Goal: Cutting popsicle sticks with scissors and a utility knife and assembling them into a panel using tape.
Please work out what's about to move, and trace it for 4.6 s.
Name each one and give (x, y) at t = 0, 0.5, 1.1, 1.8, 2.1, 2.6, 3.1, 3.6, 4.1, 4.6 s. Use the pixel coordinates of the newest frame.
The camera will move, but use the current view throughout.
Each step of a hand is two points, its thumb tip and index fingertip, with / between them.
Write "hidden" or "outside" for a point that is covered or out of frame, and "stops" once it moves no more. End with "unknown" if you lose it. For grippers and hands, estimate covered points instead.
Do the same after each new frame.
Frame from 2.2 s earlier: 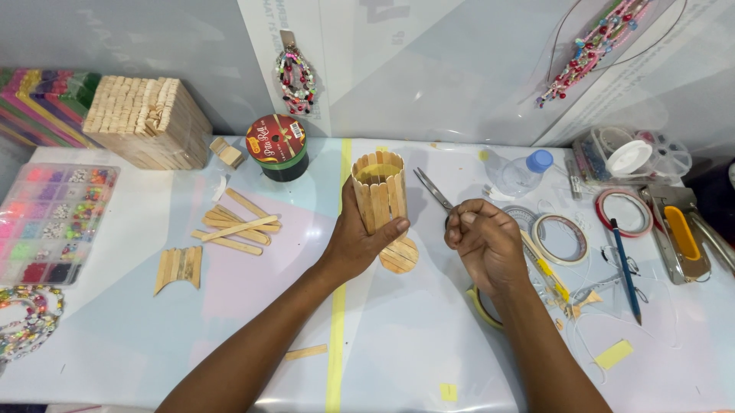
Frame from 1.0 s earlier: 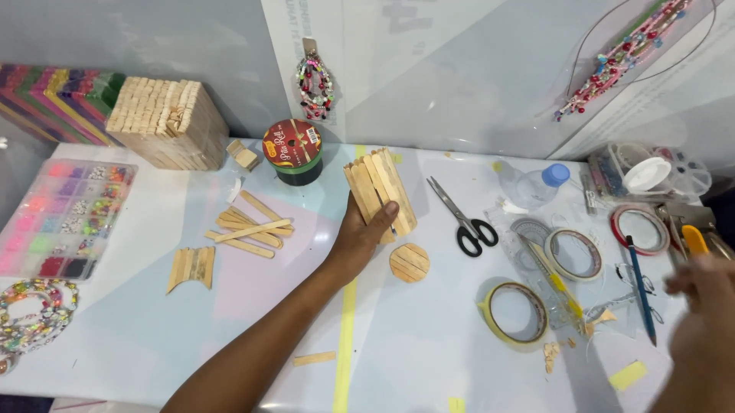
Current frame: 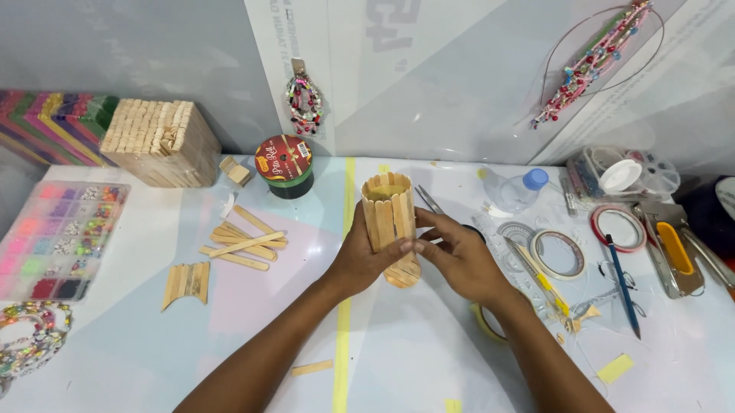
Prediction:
taped popsicle stick panel: (389, 217) (382, 213) (357, 204) (371, 210) (372, 209) (366, 209) (359, 208) (358, 209) (376, 206) (380, 202)
left hand: (416, 242)/(391, 195) (412, 238)/(379, 190) (372, 207)/(381, 205) (386, 217)/(396, 211) (388, 216)/(397, 210) (386, 208)/(392, 211) (388, 210)/(380, 206) (401, 221)/(372, 204) (392, 235)/(372, 194) (408, 232)/(374, 187)
right hand: (414, 244)/(410, 206) (390, 259)/(402, 210) (382, 262)/(403, 212) (382, 250)/(398, 220) (382, 249)/(399, 219) (377, 257)/(379, 232) (375, 263)/(377, 238) (379, 259)/(388, 245) (395, 246)/(408, 234) (401, 243)/(412, 231)

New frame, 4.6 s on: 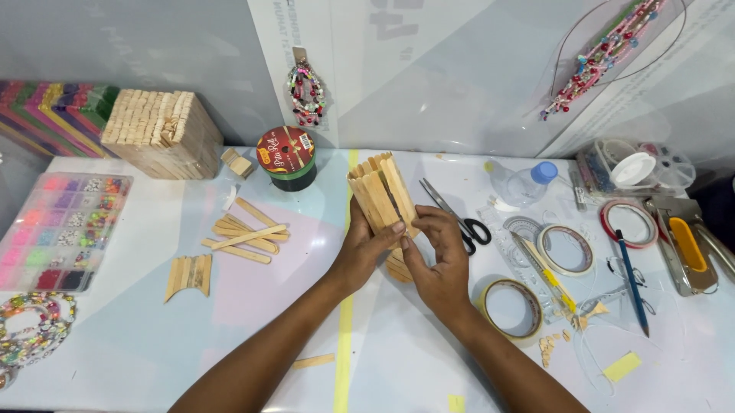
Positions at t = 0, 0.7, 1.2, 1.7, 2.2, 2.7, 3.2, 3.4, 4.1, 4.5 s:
taped popsicle stick panel: (384, 196) (386, 200) (409, 203) (408, 198) (409, 205) (409, 195) (417, 196) (412, 200) (419, 203) (405, 194)
clear plastic bottle bottom: hidden hidden (387, 233) (394, 232) (371, 297) stops
left hand: (412, 227)/(378, 181) (403, 231)/(374, 178) (396, 242)/(378, 177) (360, 203)/(364, 192) (372, 211)/(367, 201) (368, 200)/(365, 189) (370, 199)/(367, 185) (362, 198)/(359, 183) (364, 197)/(365, 194) (356, 193)/(357, 191)
right hand: (405, 238)/(416, 226) (401, 238)/(415, 223) (437, 226)/(439, 206) (453, 224)/(462, 197) (370, 290)/(377, 239) (406, 260)/(410, 241) (464, 214)/(475, 194) (469, 217)/(464, 207) (479, 214)/(472, 215) (455, 237)/(452, 229)

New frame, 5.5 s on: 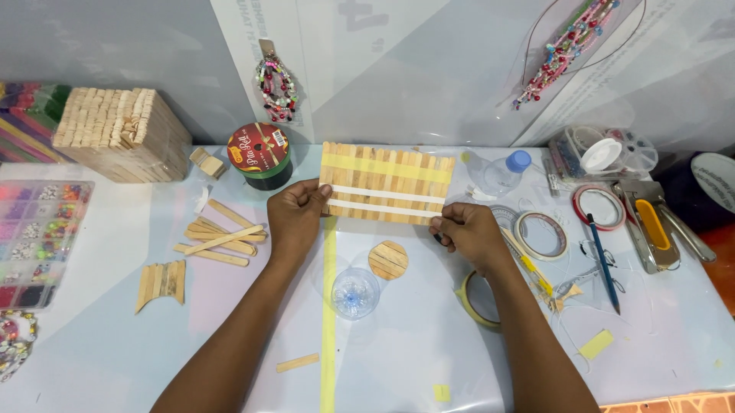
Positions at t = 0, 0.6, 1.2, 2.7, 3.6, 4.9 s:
taped popsicle stick panel: (386, 184) (388, 184) (390, 186) (390, 184) (389, 192) (400, 209)
white tape backing strip: (386, 194) (388, 194) (390, 198) (390, 194) (388, 198) (399, 216)
left hand: (327, 186)/(328, 183) (327, 185)/(328, 182) (332, 189)/(333, 188) (331, 189)/(332, 189) (333, 183)/(335, 183) (342, 194)/(346, 199)
right hand: (434, 221)/(433, 221) (437, 222)/(436, 226) (444, 221)/(442, 228) (445, 217)/(441, 224) (439, 220)/(441, 221) (456, 191)/(452, 198)

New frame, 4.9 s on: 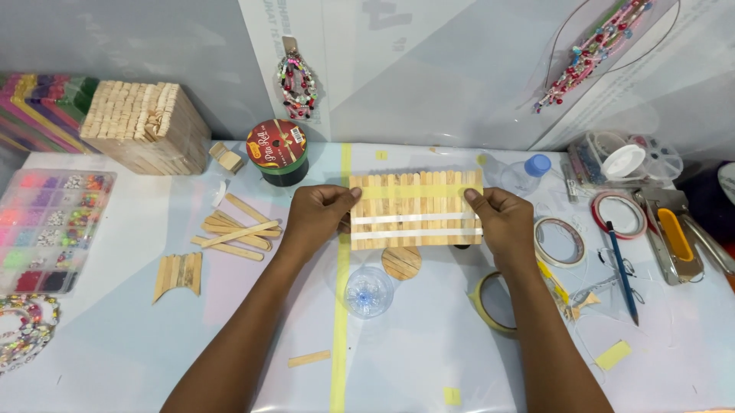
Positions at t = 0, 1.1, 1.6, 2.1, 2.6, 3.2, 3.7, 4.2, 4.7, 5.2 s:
taped popsicle stick panel: (416, 210) (399, 203) (398, 206) (397, 208) (396, 205) (398, 206) (398, 206) (395, 199) (391, 194) (385, 202)
white tape backing strip: (415, 217) (430, 214) (426, 216) (425, 215) (381, 221) (426, 213) (425, 211) (410, 211) (396, 210) (383, 209)
left hand: (359, 193)/(362, 198) (365, 187)/(365, 192) (362, 187)/(358, 189) (359, 191)/(357, 193) (358, 188)/(354, 189) (357, 191)/(352, 193) (356, 189)/(354, 190) (358, 186)/(354, 187) (357, 188)/(359, 191) (355, 188)/(352, 187)
right hand: (473, 193)/(469, 200) (365, 236)/(364, 215) (362, 229)/(352, 214) (361, 224)/(348, 212) (367, 223)/(359, 206) (362, 220)/(346, 206) (362, 219)/(350, 209) (367, 219)/(362, 215) (371, 217)/(368, 218) (415, 202)/(409, 192)

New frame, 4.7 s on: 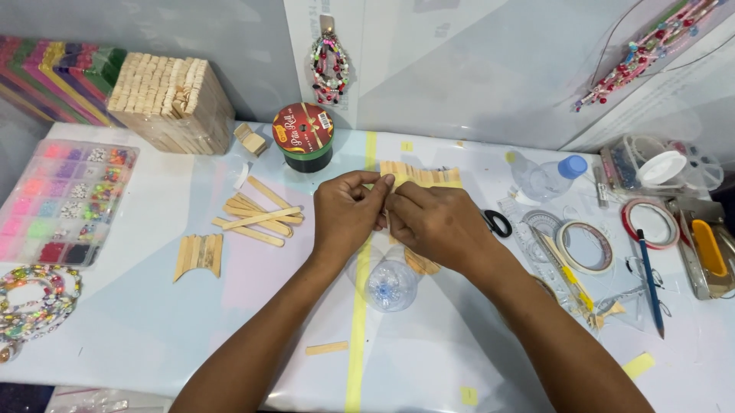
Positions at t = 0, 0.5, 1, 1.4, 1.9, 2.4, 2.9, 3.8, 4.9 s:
taped popsicle stick panel: (421, 187) (414, 196) (406, 185) (402, 188) (402, 184) (406, 184) (419, 180) (426, 196) (412, 202)
white tape backing strip: (425, 204) (411, 202) (416, 183) (421, 189) (419, 181) (421, 179) (433, 178) (466, 167) (722, 106)
left hand: (387, 179)/(388, 182) (385, 179)/(380, 177) (414, 196)/(399, 194) (427, 209)/(426, 216) (420, 215)/(418, 239) (417, 212)/(407, 244) (432, 211)/(416, 241) (408, 232)/(410, 226) (373, 221)/(374, 223)
right hand: (399, 210)/(396, 211) (445, 197)/(440, 187) (434, 220)/(433, 204) (440, 219)/(437, 212) (435, 212)/(434, 212) (441, 209)/(437, 211) (458, 196)/(461, 200) (503, 150)/(500, 146) outside/(724, 127)

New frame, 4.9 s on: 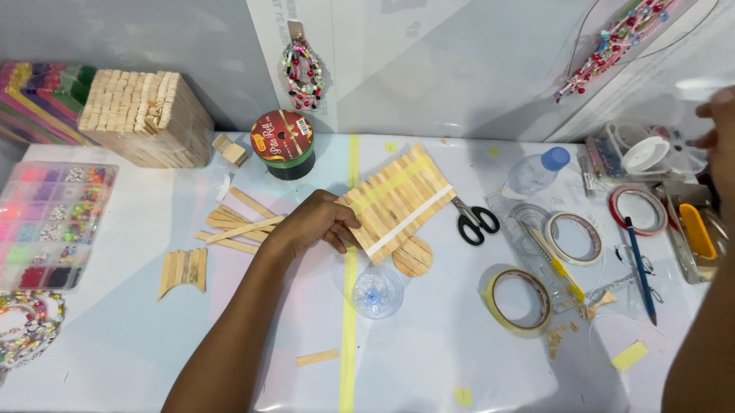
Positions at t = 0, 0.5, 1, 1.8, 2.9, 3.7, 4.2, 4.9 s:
taped popsicle stick panel: (396, 203) (398, 202) (403, 202) (409, 194) (409, 196) (406, 195) (405, 192) (421, 195)
white tape backing strip: (701, 88) (642, 242) hidden hidden hidden hidden hidden hidden
left hand: (358, 225)/(360, 227) (366, 219)/(367, 225) (376, 221)/(370, 229) (382, 226)/(384, 233) (381, 226)/(384, 231) (382, 214)/(381, 229) (395, 225)/(400, 232) (400, 234)/(395, 233)
right hand: (719, 94)/(703, 110) (662, 223)/(659, 221) (460, 252)/(458, 242) (394, 251)/(399, 243) (403, 244)/(399, 241) (394, 255)/(399, 240) (407, 234)/(400, 227) (412, 234)/(401, 225)

